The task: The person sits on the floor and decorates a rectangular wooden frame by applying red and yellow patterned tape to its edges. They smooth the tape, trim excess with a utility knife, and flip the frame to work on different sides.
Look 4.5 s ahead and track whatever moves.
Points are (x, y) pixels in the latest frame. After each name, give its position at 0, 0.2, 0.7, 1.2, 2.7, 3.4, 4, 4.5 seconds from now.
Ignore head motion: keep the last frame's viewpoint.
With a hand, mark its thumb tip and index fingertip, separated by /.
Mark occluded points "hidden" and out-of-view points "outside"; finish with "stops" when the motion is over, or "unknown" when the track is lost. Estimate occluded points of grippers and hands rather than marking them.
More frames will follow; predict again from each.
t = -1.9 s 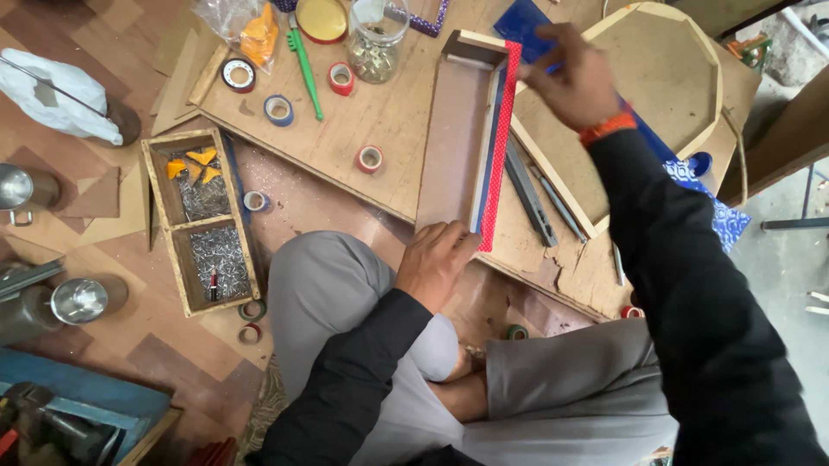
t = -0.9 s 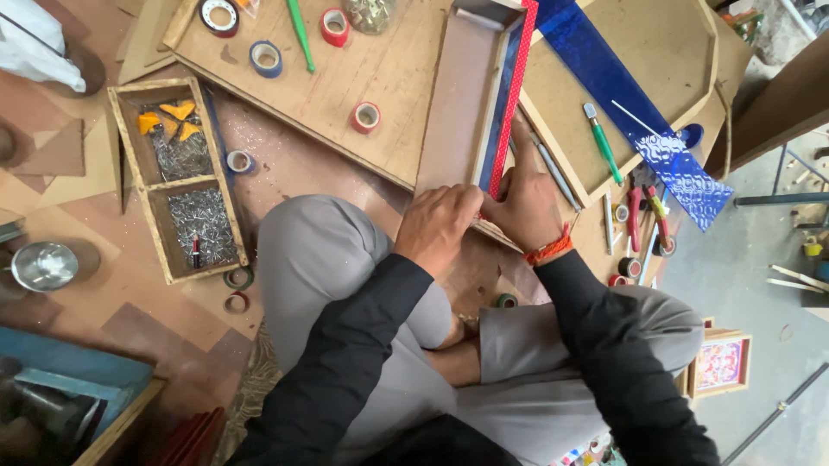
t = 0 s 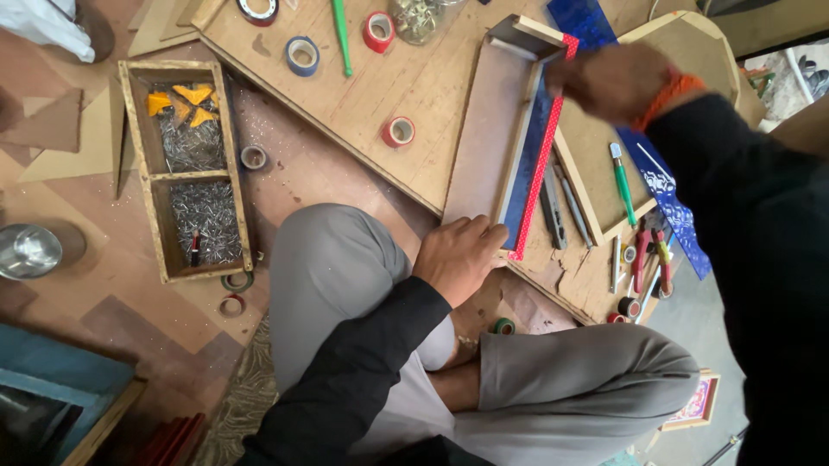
rectangular wooden frame with red taped edges: (508, 140) (507, 139) (514, 143) (523, 153) (566, 198) (591, 205) stops
red polka-dot tape roll: (398, 131) (398, 131) (398, 131) (398, 131) (398, 131) (450, 238) (495, 282) (489, 309)
left hand: (502, 262)/(496, 239) (501, 260)/(496, 237) (497, 260)/(491, 233) (510, 261)/(507, 246) (431, 182)/(429, 137) (470, 260)/(466, 223) (498, 297)/(486, 277) (489, 301)/(475, 297)
right hand: (558, 90)/(554, 87) (560, 61)/(554, 47) (537, 215)/(509, 195) (534, 222)/(550, 195) (560, 270)/(576, 240) (611, 248)/(669, 226) (501, 303)/(533, 288) (494, 335)/(533, 316)

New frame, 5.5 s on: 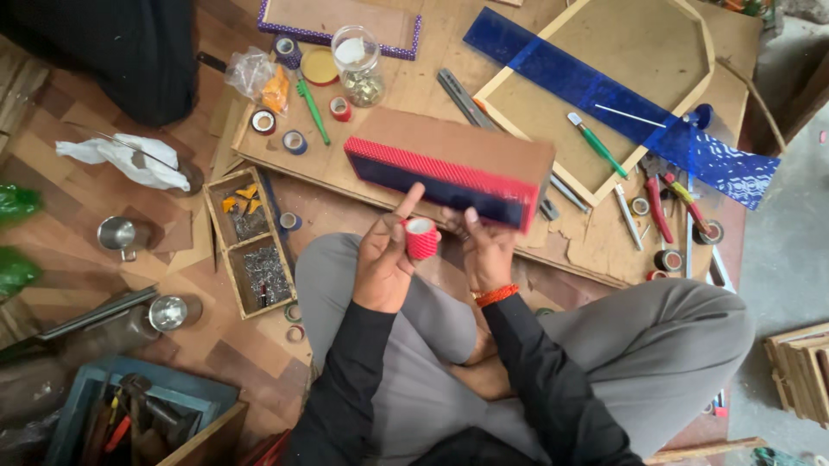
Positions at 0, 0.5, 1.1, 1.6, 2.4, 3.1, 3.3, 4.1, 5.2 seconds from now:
red polka-dot tape roll: (420, 238) (476, 244) (512, 251) (513, 251) (511, 251) (510, 255) (512, 255) (512, 250) (482, 263)
left hand: (400, 228)/(410, 225) (472, 231)/(462, 229) (546, 183)/(534, 168) (544, 188)/(537, 169) (539, 171)/(530, 164) (516, 256)/(502, 202) (519, 255)/(501, 202) (519, 255)/(503, 200) (502, 281)/(501, 201)
right hand: (469, 211)/(474, 195) (489, 259)/(511, 243) (494, 258)/(515, 242) (495, 256)/(515, 232) (496, 261)/(513, 230) (546, 226)/(546, 221) (549, 226)/(550, 225) (521, 236)/(515, 227) (489, 228)/(528, 194)

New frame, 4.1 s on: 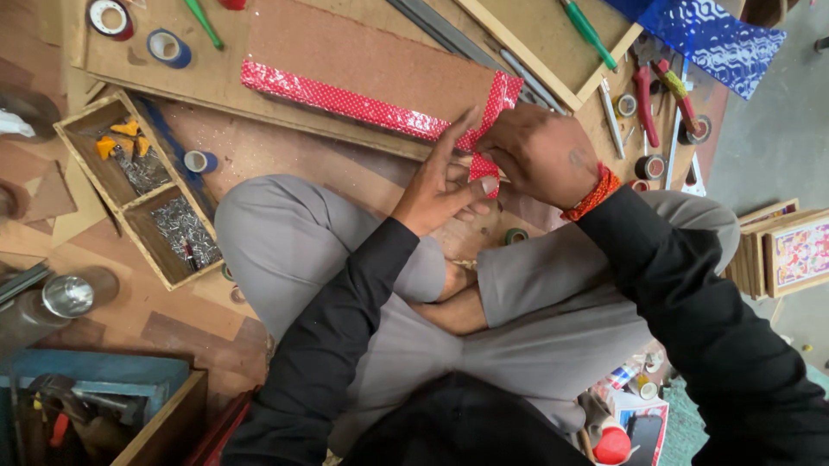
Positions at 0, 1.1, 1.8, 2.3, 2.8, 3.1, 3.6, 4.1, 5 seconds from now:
rectangular wooden frame with red taped edges: (376, 75) (376, 74) (389, 74) (416, 69) (464, 18) (485, 51) stops
red polka-dot tape roll: (483, 176) (463, 191) (468, 193) (468, 201) (334, 146) (364, 141) (453, 186) (502, 162) (496, 161)
left hand: (491, 183)/(469, 111) (472, 212)/(467, 112) (454, 215)/(454, 121) (442, 225)/(427, 113) (359, 179)/(326, 115) (393, 166)/(365, 133) (439, 182)/(436, 181) (419, 108)/(409, 115) (434, 103)/(419, 109)
right hand: (494, 159)/(486, 148) (454, 150)/(500, 101) (463, 113)/(510, 79) (469, 142)/(492, 84) (519, 14)/outside (508, 95)/(475, 37) (461, 204)/(469, 181) (497, 184)/(489, 149) (494, 187)/(485, 153)

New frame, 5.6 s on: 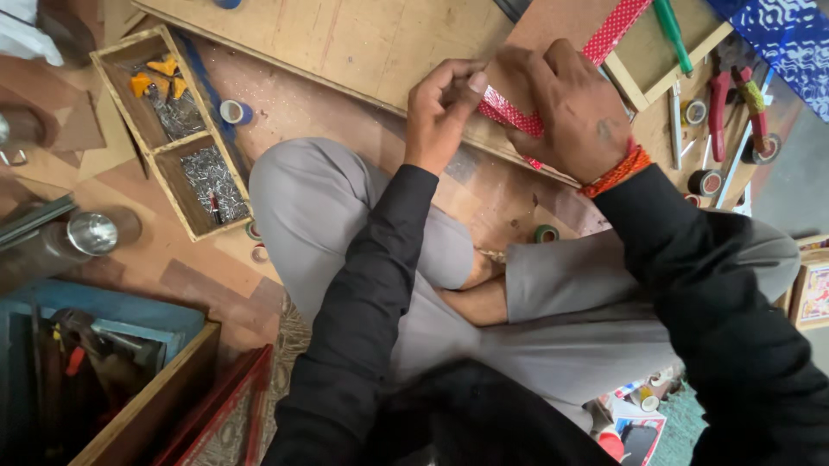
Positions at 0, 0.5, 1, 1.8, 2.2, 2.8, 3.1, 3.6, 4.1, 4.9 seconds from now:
rectangular wooden frame with red taped edges: (570, 32) (570, 32) (570, 32) (570, 32) (570, 32) (570, 32) (537, 51) (557, 33) (585, 31) (611, 72)
red polka-dot tape roll: (534, 159) (534, 159) (534, 159) (528, 161) (516, 162) (502, 185) (491, 186) (478, 189) (446, 179) (499, 217)
left hand: (480, 79)/(480, 74) (433, 61)/(476, 71) (446, 57)/(443, 48) (517, 148)/(479, 87) (518, 153)/(480, 86) (516, 187)/(473, 97) (509, 192)/(478, 97) (492, 182)/(435, 105) (449, 167)/(421, 131) (477, 193)/(469, 187)
right hand: (512, 132)/(510, 56) (456, 81)/(497, 58) (611, 150)/(619, 133) (554, 123)/(552, 114) (523, 127)/(523, 116) (532, 147)/(542, 118) (505, 142)/(509, 104) (484, 122)/(472, 47) (512, 118)/(551, 87) (510, 240)/(535, 205)

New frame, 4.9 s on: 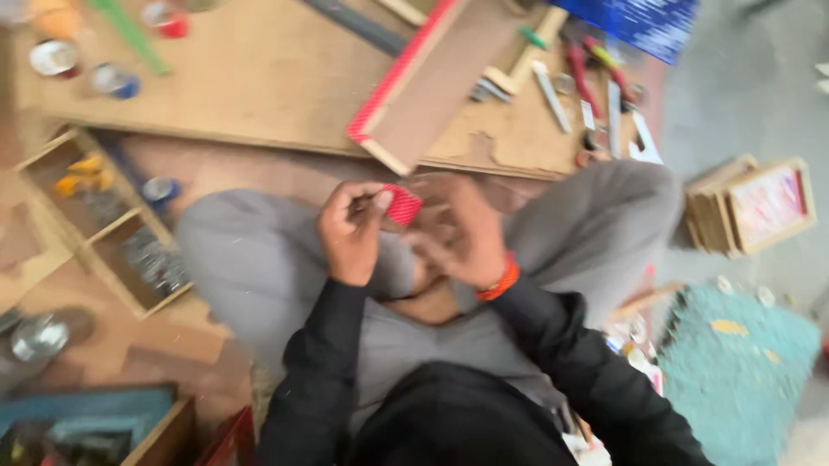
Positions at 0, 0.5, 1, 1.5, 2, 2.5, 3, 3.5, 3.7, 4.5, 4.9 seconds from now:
rectangular wooden frame with red taped edges: (434, 78) (434, 78) (434, 78) (434, 78) (434, 78) (434, 78) (434, 78) (434, 78) (420, 88) (433, 66) (433, 66)
red polka-dot tape roll: (400, 205) (348, 147) (259, 125) (172, 104) stops
plain red tape roll: (166, 18) (166, 18) (166, 18) (184, 17) (398, 190) (416, 199) (420, 190) (421, 185) (418, 185) (405, 178) (408, 184)
left hand: (386, 193)/(380, 191) (354, 168)/(305, 111) (180, 78)/(135, 30) (180, 39)/(175, 29) (416, 212)/(392, 149) (419, 211)/(407, 197) (375, 137)/(365, 136) (371, 135)/(359, 124) (401, 153)/(348, 95) (399, 177)/(376, 138) (402, 183)/(366, 134)
right hand: (419, 224)/(426, 185) (433, 213)/(445, 175) (444, 257)/(441, 243) (432, 257)/(426, 233) (405, 204)/(405, 167) (421, 213)/(421, 186) (418, 208)/(411, 184) (421, 201)/(409, 176) (421, 199)/(408, 174) (451, 199)/(440, 156) (576, 109)/(582, 105)

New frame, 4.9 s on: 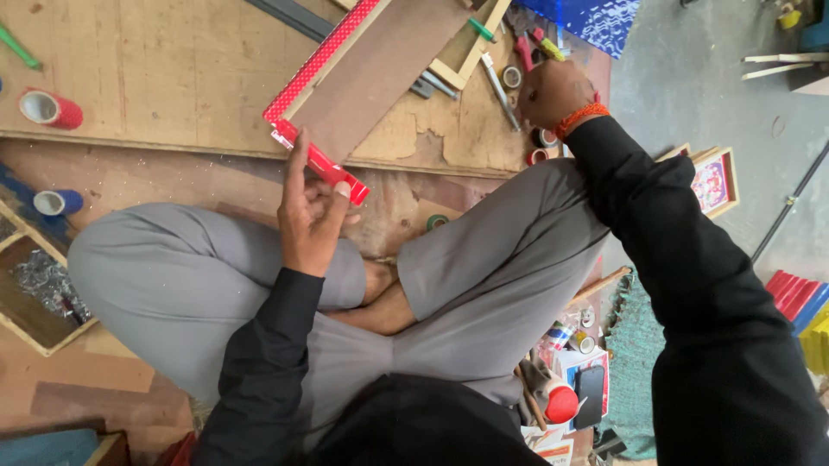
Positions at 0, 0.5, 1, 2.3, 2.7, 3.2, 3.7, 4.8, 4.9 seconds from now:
rectangular wooden frame with red taped edges: (369, 71) (369, 71) (369, 71) (369, 71) (367, 42) (354, 42) (391, 44) (298, 114) (298, 114)
plain red tape roll: (351, 190) (359, 185) (359, 182) (350, 225) (349, 216) (350, 213) (358, 212) (446, 108) (447, 107)
small thin knife blade: hidden hidden (361, 143) (463, 137) (463, 137) (463, 137) (463, 137) hidden hidden
left hand: (344, 190)/(300, 137) (352, 188)/(306, 128) (352, 187)/(306, 124) (349, 231)/(343, 177) (347, 219)/(345, 165) (352, 222)/(345, 185) (364, 236)/(346, 184) (403, 28)/(388, 27) (402, 26)/(387, 25)
right hand: (524, 102)/(530, 98) (523, 74)/(529, 49) (357, 145)/(340, 142) (331, 183)/(310, 136) (299, 133)/(310, 121) (313, 171)/(272, 105) (462, 15)/outside (445, 124)/(441, 94) (446, 124)/(438, 92)

